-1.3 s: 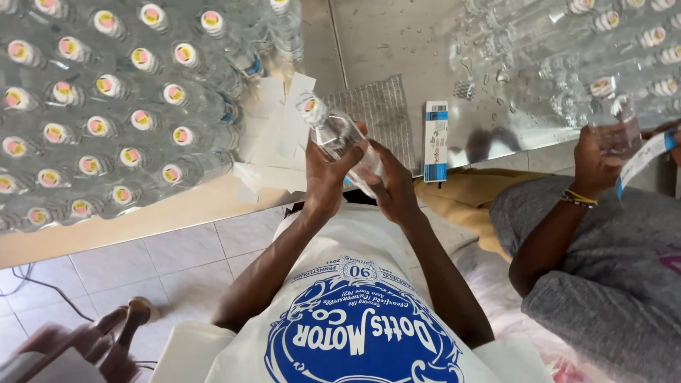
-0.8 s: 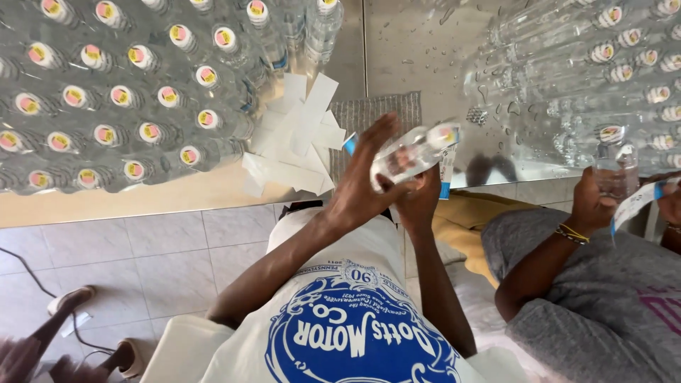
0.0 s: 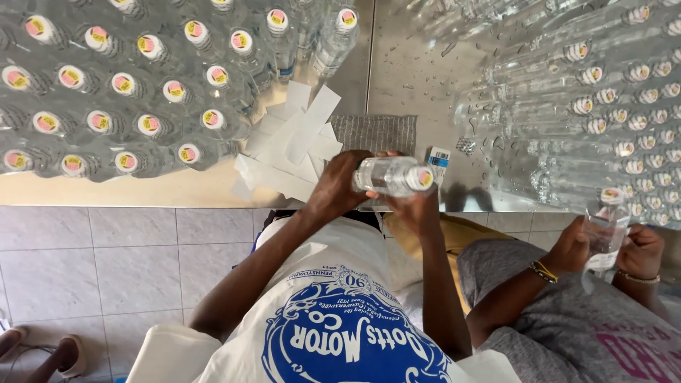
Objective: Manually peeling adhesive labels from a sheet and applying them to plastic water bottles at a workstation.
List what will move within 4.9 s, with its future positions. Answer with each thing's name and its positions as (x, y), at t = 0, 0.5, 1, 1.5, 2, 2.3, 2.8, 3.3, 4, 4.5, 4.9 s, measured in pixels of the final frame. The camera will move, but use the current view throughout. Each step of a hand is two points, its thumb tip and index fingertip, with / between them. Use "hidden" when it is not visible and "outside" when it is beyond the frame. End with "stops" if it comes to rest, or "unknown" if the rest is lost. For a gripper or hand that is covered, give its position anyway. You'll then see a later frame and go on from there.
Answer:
clear water bottle with blue label: (390, 177) (370, 50) (344, 21) (331, 9) (335, 24) stops
clear plastic water bottle: hidden hidden hidden hidden (535, 66) (535, 66) (446, 136) (382, 163) (404, 158) stops
adhesive label with white backing: hidden hidden hidden hidden hidden hidden hidden hidden (417, 184) (405, 185) (391, 206)
left hand: (381, 190)/(371, 156) (302, 167)/(297, 154) (310, 136)/(307, 121) (324, 149)/(324, 138) (315, 166)/(316, 158) (326, 163)/(328, 155) (333, 175)/(336, 166) (349, 188)/(355, 178) (384, 180)/(389, 159) (392, 179)/(394, 168) (388, 183)/(389, 173)
right hand: (364, 199)/(387, 157) (352, 75)/(378, 36) (304, 65)/(365, 19) (315, 50)/outside (523, 72)/(568, 78) (520, 54)/(562, 61) (442, 130)/(475, 122) (378, 142)/(397, 140) (432, 199)/(434, 191) (398, 188)/(420, 172) (394, 194)/(400, 182)

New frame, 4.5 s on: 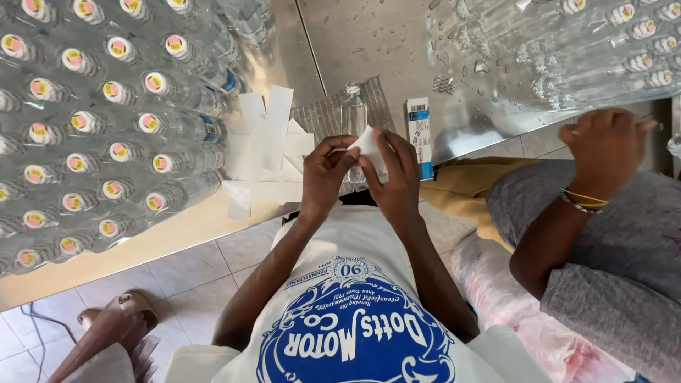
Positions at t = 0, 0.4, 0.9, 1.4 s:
adhesive label with white backing: (369, 151) (364, 177) (357, 164) (345, 161)
left hand: (354, 151)/(355, 138) (352, 156)/(352, 145) (325, 149)/(324, 131) (330, 155)/(317, 136)
right hand: (363, 157)/(376, 133) (360, 165)/(365, 150) (384, 167)/(383, 161) (366, 153)/(368, 151)

